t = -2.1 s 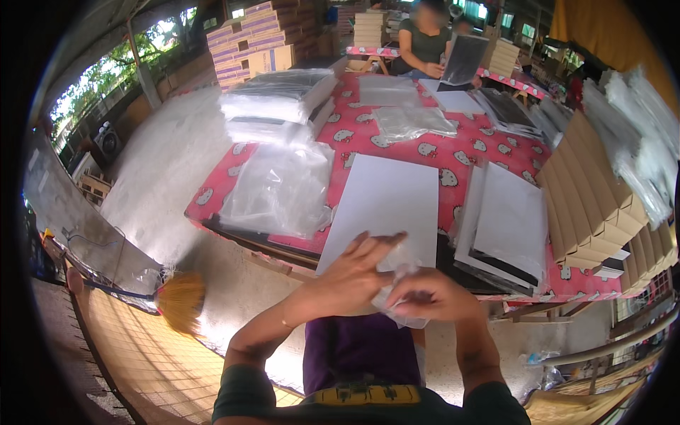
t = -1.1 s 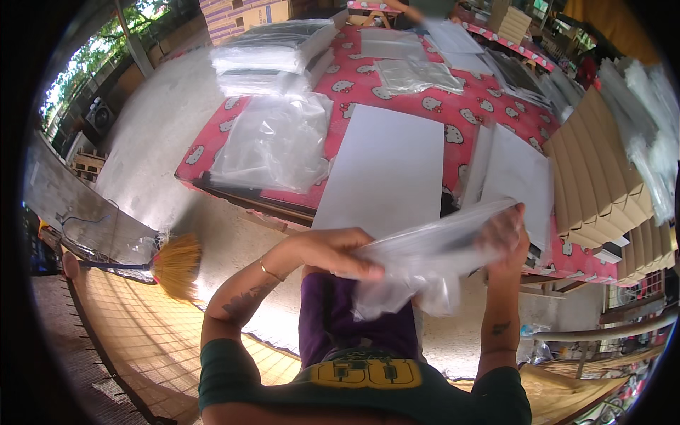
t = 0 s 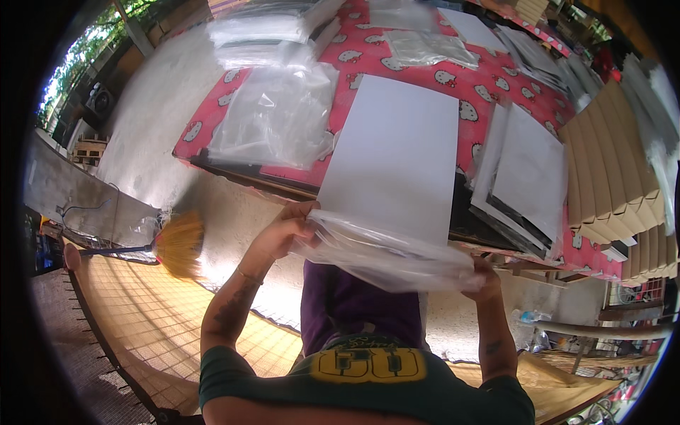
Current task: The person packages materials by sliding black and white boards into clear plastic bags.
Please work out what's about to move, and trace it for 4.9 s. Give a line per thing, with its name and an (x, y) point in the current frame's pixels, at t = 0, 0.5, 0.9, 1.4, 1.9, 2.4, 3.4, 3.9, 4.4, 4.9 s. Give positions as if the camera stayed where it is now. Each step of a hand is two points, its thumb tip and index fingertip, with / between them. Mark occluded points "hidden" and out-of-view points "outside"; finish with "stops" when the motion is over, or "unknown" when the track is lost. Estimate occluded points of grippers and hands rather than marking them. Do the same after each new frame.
black and white board: (393, 154) (394, 160) (402, 211) (424, 42) (473, 49) (534, 153) (562, 185) stops
clear plastic bag: (385, 255) (384, 240) (408, 273) (429, 42) (479, 53) (534, 156) (562, 187) stops
clear plastic bag: (276, 117) (276, 117) (276, 117) (276, 117) (276, 117) (272, 116) (435, 177) (422, 178) (405, 191) (451, 225)
left hand: (311, 230)/(323, 217) (317, 225)/(317, 197) (276, 243)/(296, 192) (329, 94)/(337, 94) (389, 103)/(386, 108) (266, 120)/(255, 100) (378, 170)/(380, 152) (390, 189)/(398, 175) (391, 186)/(381, 185) (338, 208)/(341, 192)
right hand: (466, 288)/(446, 264) (446, 259)/(453, 234) (530, 256)/(521, 218) (482, 123)/(476, 122) (500, 130)/(496, 124) (558, 205)/(560, 204) (488, 139)/(467, 137) (474, 176)/(481, 176) (459, 195)/(455, 201) (531, 230)/(514, 210)

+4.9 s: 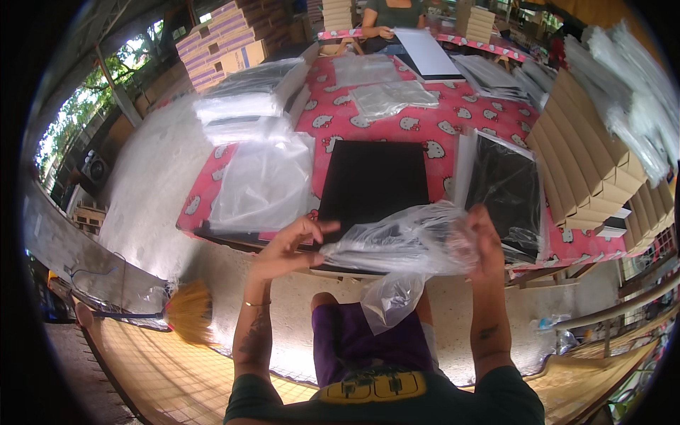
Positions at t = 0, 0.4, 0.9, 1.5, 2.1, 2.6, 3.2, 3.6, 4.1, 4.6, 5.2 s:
black and white board: (375, 191) (375, 191) (375, 191) (375, 191) (376, 203) (378, 206) (377, 145) (392, 131) (387, 131) (373, 105) (450, 103)
clear plastic bag: (398, 250) (381, 211) (361, 271) (410, 275) (373, 284) (376, 288) (374, 120) (389, 132) (383, 138) (370, 110) (442, 110)
left hand: (325, 259)/(326, 246) (329, 217)/(305, 202) (298, 232)/(314, 227) (325, 274)/(344, 265) (317, 273)/(307, 252) (315, 280)/(311, 263) (274, 143)/(285, 123) (324, 208)/(328, 203) (336, 188)/(329, 181) (331, 193)/(337, 179) (392, 226)/(400, 231)
right hand: (490, 239)/(470, 227) (447, 226)/(470, 221) (439, 295)/(429, 290) (476, 290)/(455, 290) (433, 289)/(434, 264) (437, 288)/(441, 267) (520, 141)/(508, 121) (450, 206)/(449, 206) (452, 199)/(450, 205) (471, 225)/(464, 214) (510, 187)/(512, 181)

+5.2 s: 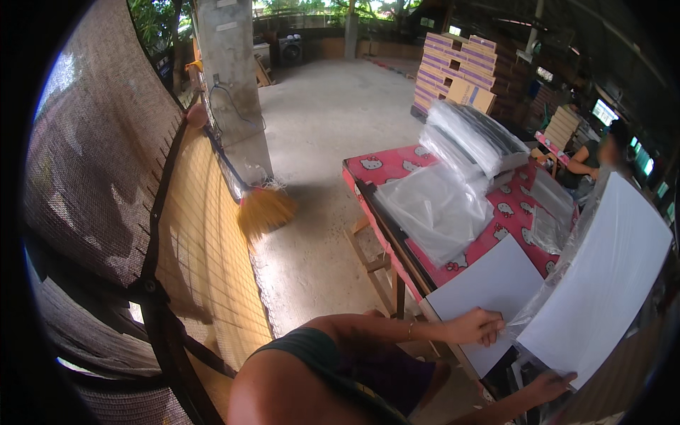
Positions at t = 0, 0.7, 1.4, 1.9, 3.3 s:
black and white board: (597, 282) (560, 356) stops
clear plastic bag: (591, 282) (561, 356) stops
clear plastic bag: (436, 212) (433, 206) (468, 301) (509, 335) (488, 329)
clear plastic bag: hidden hidden hidden (454, 179) (455, 143)
left hand: (502, 325)/(499, 332) (439, 233)/(437, 231) (496, 282)/(495, 282) (413, 116)/(417, 117) (460, 206)/(460, 180)
right hand: (566, 371)/(570, 368) (548, 405)/(552, 413) (506, 338)/(507, 323) (555, 388)/(564, 384) (514, 355)/(517, 353)

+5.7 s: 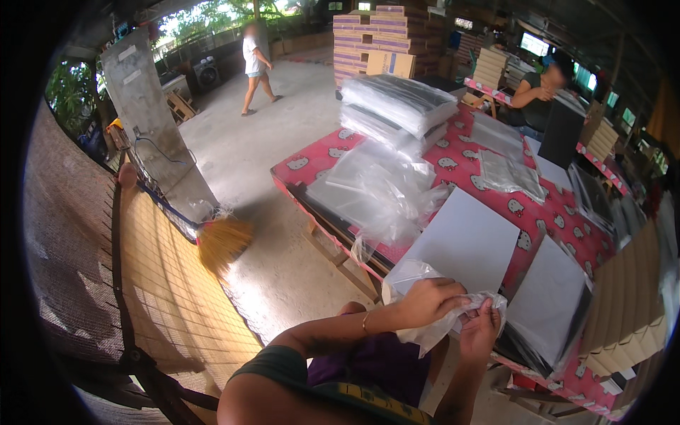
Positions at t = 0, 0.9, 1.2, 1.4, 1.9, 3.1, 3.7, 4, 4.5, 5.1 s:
clear plastic bag: (441, 306) (488, 311) (488, 305) (485, 306) (486, 312) (471, 288) (440, 288) (436, 295) (433, 296) (443, 307)
left hand: (462, 299)/(461, 289) (469, 281)/(469, 276) (469, 277)/(466, 274) (468, 275)/(465, 273) (441, 242)/(436, 247) (445, 230)/(448, 231) (438, 287)/(436, 282) (432, 280)/(428, 278) (416, 265)/(413, 268) (416, 303)/(422, 300)
right hand: (489, 304)/(485, 296) (486, 306)/(493, 296) (485, 312)/(493, 301) (485, 312)/(493, 299) (464, 321)/(475, 308) (432, 299)/(442, 286) (446, 300)/(448, 289) (462, 305)/(460, 296) (463, 311)/(463, 305) (424, 335)/(424, 326)

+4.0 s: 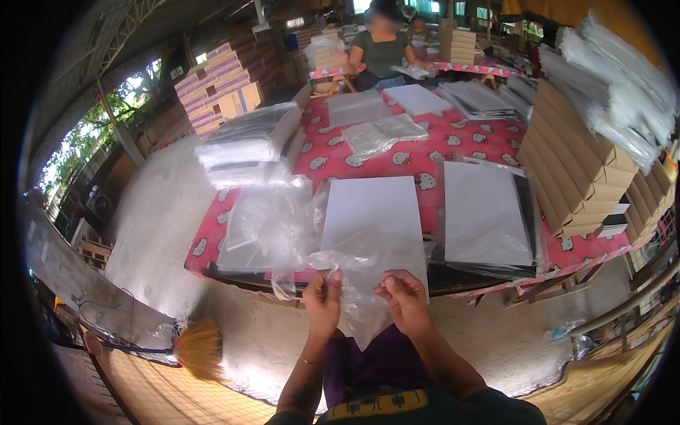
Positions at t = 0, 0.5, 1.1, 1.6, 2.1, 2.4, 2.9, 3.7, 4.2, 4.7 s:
black and white board: (372, 228) (372, 228) (372, 228) (372, 228) (372, 228) (372, 228) (372, 228) (379, 252) (345, 174) (349, 152)
clear plastic bag: (359, 289) (357, 293) (371, 296) (367, 300) (410, 310) (368, 331) (396, 324) (388, 319) (351, 177) (348, 155)
left hand: (347, 279)/(344, 279) (324, 276)/(324, 280) (348, 306)/(351, 301) (295, 315)/(299, 317) (345, 328)/(356, 330) (298, 303)/(315, 305) (312, 322)/(317, 316) (316, 326)/(317, 313) (238, 211)/(247, 188) (295, 211)/(291, 202)
right hand: (387, 283)/(381, 276) (392, 287)/(389, 281) (366, 332)/(363, 323) (453, 271)/(438, 278) (452, 284)/(443, 293) (437, 326)/(429, 332) (451, 315)/(433, 309) (440, 312)/(441, 300) (468, 172)/(452, 155) (423, 190)/(423, 182)

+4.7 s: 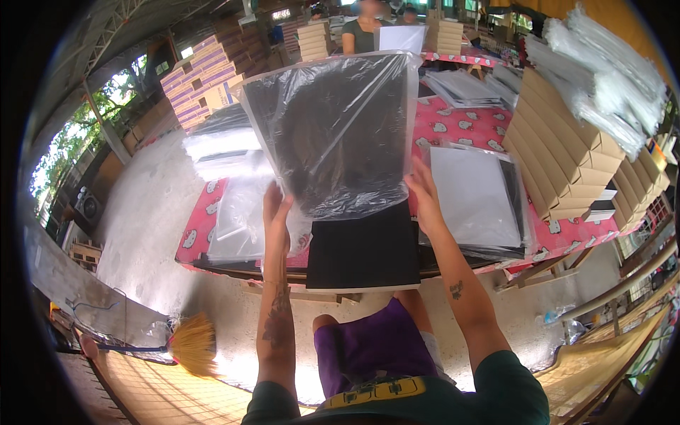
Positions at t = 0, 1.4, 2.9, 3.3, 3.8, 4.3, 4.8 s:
black and white board: (338, 136) (467, 131) (488, 197) (478, 197) (461, 204) stops
clear plastic bag: (338, 138) (473, 135) (488, 198) (478, 199) (462, 206) stops
clear plastic bag: (244, 218) (244, 218) (244, 218) (244, 218) (262, 217) (312, 215) (328, 226)
left hand: (285, 194)/(281, 186) (408, 180)/(412, 185) (452, 245)/(455, 225) (446, 242)/(445, 230) (255, 214)/(247, 205) (289, 214)/(288, 213) (289, 198)/(300, 204)
right hand: (412, 172)/(412, 164) (511, 194)/(501, 196) (513, 238)/(524, 230) (507, 240)/(519, 235) (476, 220)/(478, 209) (344, 203)/(338, 194) (368, 224)/(389, 197)

